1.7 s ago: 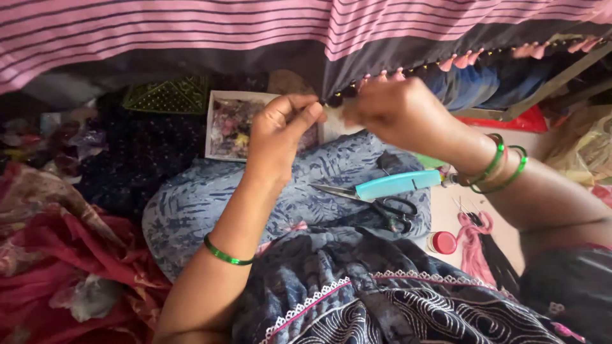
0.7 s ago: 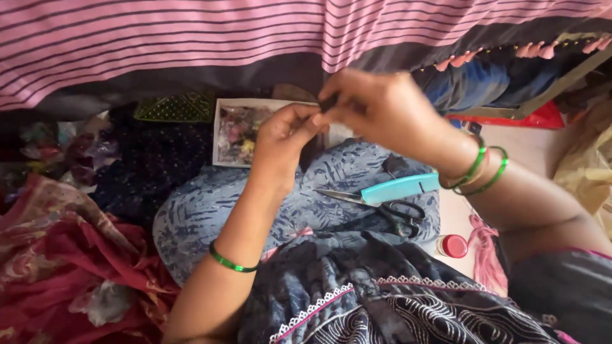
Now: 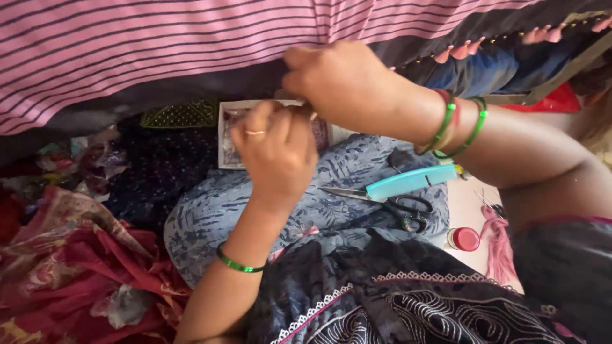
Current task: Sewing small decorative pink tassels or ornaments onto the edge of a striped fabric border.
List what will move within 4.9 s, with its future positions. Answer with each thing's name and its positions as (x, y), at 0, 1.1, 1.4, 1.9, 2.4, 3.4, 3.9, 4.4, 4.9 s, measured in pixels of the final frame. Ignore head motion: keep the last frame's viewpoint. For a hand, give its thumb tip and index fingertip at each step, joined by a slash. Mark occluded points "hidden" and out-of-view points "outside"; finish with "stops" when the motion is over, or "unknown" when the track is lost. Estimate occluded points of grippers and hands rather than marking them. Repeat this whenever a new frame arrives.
pink striped fabric with black border: (306, 33) (297, 48) (302, 43) (314, 45) (312, 46) (299, 45) (296, 51) stops
thin gold thread: hidden (305, 117) hidden hidden hidden (318, 114) (310, 122) (318, 105) (301, 97)
left hand: (306, 119)/(306, 110) (294, 124)/(289, 121) (311, 129)/(304, 127) (321, 133)/(317, 128) (307, 126)/(302, 125) (319, 135)/(308, 130) (300, 125)/(297, 128) (303, 113)/(301, 117) (306, 116)/(302, 116)
right hand: (307, 95)/(303, 91) (318, 114)/(322, 116) (316, 114)/(318, 112) (347, 132)/(334, 125) (325, 135)/(308, 116) (326, 126)/(328, 123) (330, 123)/(323, 119) (327, 128)/(324, 119) (320, 115)/(311, 84)

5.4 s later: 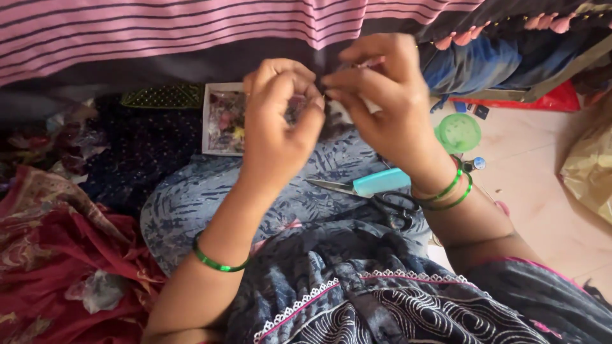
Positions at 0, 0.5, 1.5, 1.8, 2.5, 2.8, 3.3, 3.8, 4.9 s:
black-handled scissors: (365, 195) (365, 195) (365, 195) (365, 195) (392, 210) (371, 153) (406, 139) (383, 100) (370, 227)
black thread bundle with needle: (328, 117) (323, 115) (324, 106) (305, 86) (283, 87) (276, 92) (284, 94) (289, 95) (312, 141)
pink striped fabric with black border: (311, 24) (313, 23) hidden hidden (287, 24) (277, 21) (284, 16) (287, 13) (289, 39)
thin gold thread: (323, 94) (318, 96) (310, 99) (300, 88) (288, 83) (283, 90) hidden hidden hidden
left hand: (316, 103)/(312, 104) (322, 111)/(319, 110) (310, 118)/(307, 113) (304, 104)/(297, 110) (282, 92)/(276, 96) (275, 98)/(270, 98) (296, 66)/(294, 80) (298, 89)/(307, 92) (298, 113)/(311, 115)
right hand: (336, 95)/(332, 84) (356, 103)/(360, 73) (335, 142)/(335, 135) (402, 205)/(399, 196) (412, 253)/(414, 238) (399, 194)/(396, 186) (423, 187)/(431, 167) (406, 150)/(425, 113) (386, 218)/(376, 203)

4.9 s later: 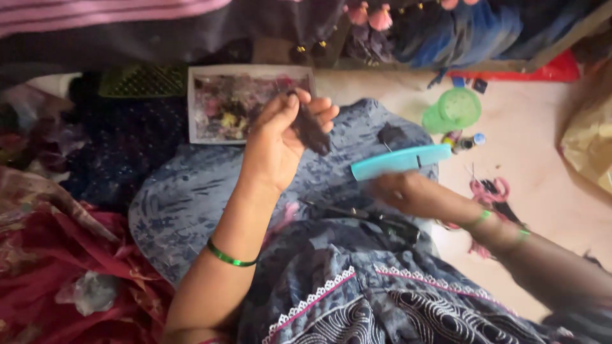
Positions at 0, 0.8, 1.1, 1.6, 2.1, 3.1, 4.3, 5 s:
black thread bundle with needle: (309, 127) (340, 104) (449, 123) (391, 116) (385, 125) (471, 206) stops
pink thread tassel with needle: (284, 218) (284, 218) (286, 199) (281, 183) (275, 161) (307, 153) (293, 136) (332, 155)
left hand: (290, 98)/(304, 100) (279, 199)/(270, 202) (278, 211)/(276, 206) (269, 188)/(267, 183) (257, 168)/(255, 170) (303, 149)/(307, 150) (317, 146)/(296, 111) (344, 125)/(351, 129)
right hand: (383, 204)/(373, 189) (375, 115)/(374, 111) (502, 125)/(496, 120) (432, 101)/(434, 97) (403, 128)/(407, 125) (327, 155)/(324, 146) (309, 129)/(310, 116) (355, 106)/(353, 103)

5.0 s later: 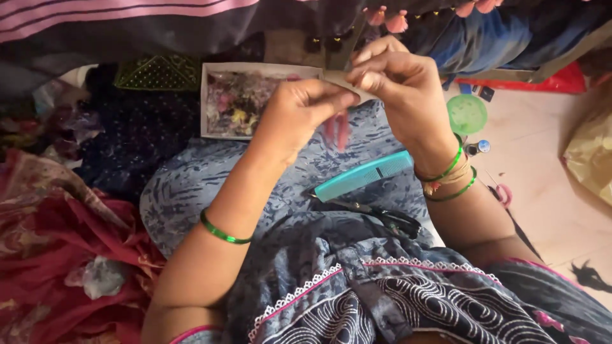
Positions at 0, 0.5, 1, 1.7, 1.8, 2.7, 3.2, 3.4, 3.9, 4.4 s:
pink thread tassel with needle: (337, 126) (360, 97) (352, 109) (359, 125) (355, 129) (325, 119) (323, 121) (316, 119) (343, 123) (338, 105)
pink striped fabric with black border: (287, 11) (287, 11) (287, 11) (287, 11) (287, 11) (313, 2) (317, 10) (312, 6) outside (322, 7)
left hand: (350, 102)/(356, 107) (351, 124)/(357, 123) (326, 89)/(324, 85) (347, 117)/(344, 110) (347, 118)/(342, 107) (323, 95)/(320, 99) (324, 95)/(322, 101) (319, 83)/(326, 98) (334, 100)/(339, 114) (328, 79)/(342, 89)
right hand: (360, 83)/(359, 80) (396, 40)/(399, 44) (381, 60)/(387, 63) (358, 84)/(364, 82) (356, 85)/(360, 83) (347, 97)/(339, 96) (346, 99)/(337, 95) (330, 103)/(330, 94) (363, 83)/(373, 65) (379, 42)/(386, 45)

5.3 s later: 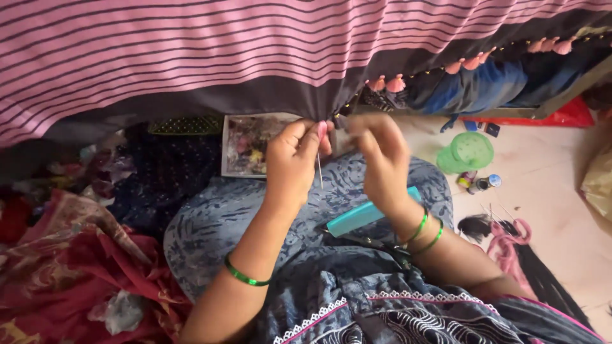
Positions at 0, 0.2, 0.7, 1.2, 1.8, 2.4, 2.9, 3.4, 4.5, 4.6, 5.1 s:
pink thread tassel with needle: (322, 132) (321, 154) (316, 127) (320, 141) (317, 145) (322, 138) (325, 132) (333, 129) (323, 131) (327, 131) (318, 124)
pink striped fabric with black border: (311, 53) (319, 60) (316, 53) (319, 55) (320, 54) (338, 52) (336, 48) (330, 40) (308, 62) (309, 63) (294, 63)
left hand: (322, 127)/(332, 132) (318, 138)/(318, 141) (316, 129)/(316, 130) (321, 120)/(324, 127) (316, 121)/(316, 123) (321, 138)/(324, 137) (321, 134)/(318, 137) (327, 120)/(329, 125) (306, 118)/(313, 118) (312, 118)/(318, 118) (305, 111)/(314, 111)
right hand: (366, 148)/(358, 136) (322, 123)/(317, 136) (324, 125)/(321, 115) (322, 130)/(313, 127) (329, 124)/(315, 124) (395, 127)/(388, 113) unknown

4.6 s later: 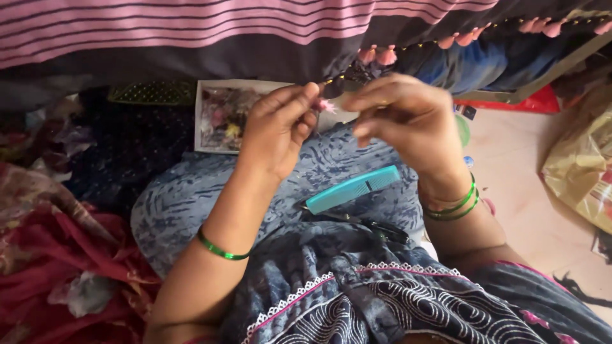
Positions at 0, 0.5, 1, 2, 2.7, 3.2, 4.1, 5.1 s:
pink thread tassel with needle: (325, 105) (315, 96) (301, 90) (310, 94) (303, 107) (296, 90) (290, 93) (302, 87)
pink striped fabric with black border: (311, 24) (295, 24) (281, 29) (270, 9) (306, 0) (298, 16) (298, 18) (304, 17)
thin gold thread: hidden (290, 94) (305, 114) hidden hidden hidden hidden hidden
left hand: (309, 89)/(316, 91) (301, 81)/(310, 82) (287, 74)/(295, 75) (313, 102)/(309, 108) (299, 98)/(299, 96) (293, 97)/(292, 92) (286, 101)/(285, 94) (298, 95)/(294, 91)
right hand: (359, 126)/(358, 106) (356, 142)/(346, 120) (399, 153)/(399, 136) (311, 71)/(305, 67) (299, 82)/(295, 68) (328, 111)/(314, 109) (322, 100)/(315, 90) (311, 84)/(311, 82)

